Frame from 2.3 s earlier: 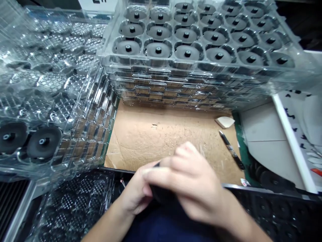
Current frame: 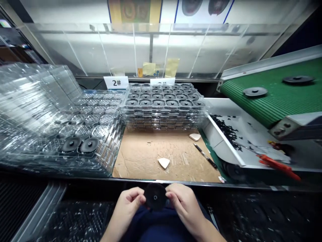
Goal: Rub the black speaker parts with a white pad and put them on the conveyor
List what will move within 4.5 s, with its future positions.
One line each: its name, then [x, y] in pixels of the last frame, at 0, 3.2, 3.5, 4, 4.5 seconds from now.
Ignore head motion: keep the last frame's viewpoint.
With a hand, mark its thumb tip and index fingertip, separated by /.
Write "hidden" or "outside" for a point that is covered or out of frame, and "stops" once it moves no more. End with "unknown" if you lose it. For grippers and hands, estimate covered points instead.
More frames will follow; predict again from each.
black speaker diaphragm: [155, 197] outside [164, 196] [147, 155] [155, 145]
left hand: [148, 193]/[149, 205] outside/[192, 231] [186, 229]/[198, 203] [141, 152]/[143, 149] [151, 143]/[152, 141]
right hand: [170, 190]/[168, 203] outside/[164, 223] [189, 193]/[165, 192] [163, 163]/[162, 157] [166, 152]/[162, 152]

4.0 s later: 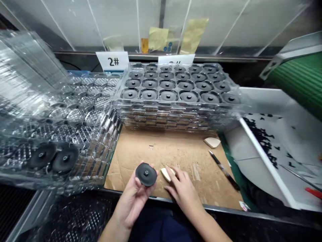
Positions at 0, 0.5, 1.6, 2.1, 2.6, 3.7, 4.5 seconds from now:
black speaker diaphragm: [146, 174] [157, 160] [169, 179] [165, 173] [167, 170] [164, 166] [173, 172]
white triangular pad: [167, 174] [172, 173] [167, 165] [177, 179] [193, 168] [159, 166] [170, 166]
left hand: [137, 174]/[142, 160] [152, 159]/[155, 150] [168, 178]/[173, 169] [157, 175]/[160, 159] [159, 177]/[164, 157] [162, 172]/[160, 154] [174, 168]/[177, 157]
right hand: [167, 180]/[166, 168] [172, 166]/[167, 165] [170, 163]/[159, 165] [180, 173]/[174, 170] [185, 169]/[180, 157] [177, 167]/[167, 157] [181, 165]/[167, 164]

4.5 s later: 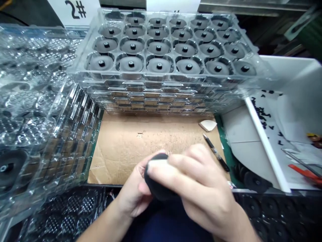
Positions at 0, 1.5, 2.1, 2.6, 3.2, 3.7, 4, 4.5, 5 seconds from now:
black speaker diaphragm: [161, 179] [159, 195] [150, 169] [151, 170] [146, 174] [158, 190] [162, 187] [142, 162] [140, 166]
white triangular pad: [158, 165] [144, 190] [178, 159] [151, 185] [174, 158] [140, 176] [148, 173] [164, 161] [141, 184]
left hand: [163, 177]/[167, 153] [152, 200]/[162, 161] [145, 178]/[148, 150] [151, 176]/[154, 151] [146, 178]/[151, 155] [161, 188]/[164, 163] [159, 191]/[167, 163] [133, 170]/[138, 145] [141, 171]/[140, 150]
right hand: [172, 172]/[152, 171] [172, 191]/[146, 197] [176, 159]/[171, 143] [160, 186]/[144, 179] [177, 158]/[169, 151] [174, 186]/[149, 184] [176, 186]/[150, 182] [168, 158]/[161, 153] [145, 182]/[129, 175]

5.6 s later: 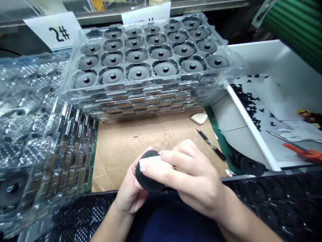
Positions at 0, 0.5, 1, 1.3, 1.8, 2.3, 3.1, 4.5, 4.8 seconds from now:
black speaker diaphragm: [150, 173] [163, 168] [155, 165] [151, 163] [151, 166] [147, 172] [138, 173] [141, 175] [147, 182]
white triangular pad: [150, 162] [184, 156] [145, 168] [171, 173] [154, 180] [147, 160] [165, 163] [173, 172] [169, 177]
left hand: [153, 173]/[151, 147] [159, 172]/[163, 151] unknown
right hand: [169, 162]/[151, 159] [185, 159]/[179, 150] [171, 164]/[154, 164] [176, 166]/[170, 162] [154, 177]/[141, 171] [166, 167]/[149, 163] [166, 160]/[163, 156] [172, 172]/[164, 166] [164, 183]/[155, 171]

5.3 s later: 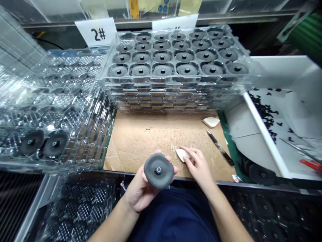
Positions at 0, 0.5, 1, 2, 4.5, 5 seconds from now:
black speaker diaphragm: [159, 171] [186, 195] [188, 209] [205, 220] hidden hidden
left hand: [151, 173]/[159, 154] [185, 213]/[176, 167] [190, 222]/[176, 164] outside/[195, 169] unknown
right hand: [187, 155]/[183, 149] [197, 175]/[191, 164] [200, 220]/[190, 205] [220, 236]/[220, 230] unknown

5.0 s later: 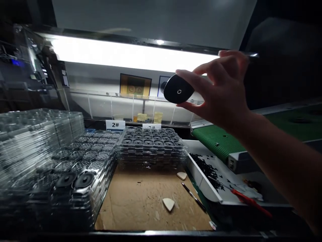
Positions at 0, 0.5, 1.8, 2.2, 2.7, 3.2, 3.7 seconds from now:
black speaker diaphragm: [179, 89] [149, 219] [145, 185] [145, 184] [148, 185] [150, 192] [146, 187]
white triangular pad: [169, 204] hidden [154, 180] [142, 180] [154, 183] [156, 199] [159, 214]
right hand: [177, 99]/[178, 70] [157, 241]/[141, 202] [154, 182]/[150, 179] [146, 180]/[141, 178] [155, 182]/[150, 182] [150, 177]/[145, 179] [158, 215]/[156, 209]

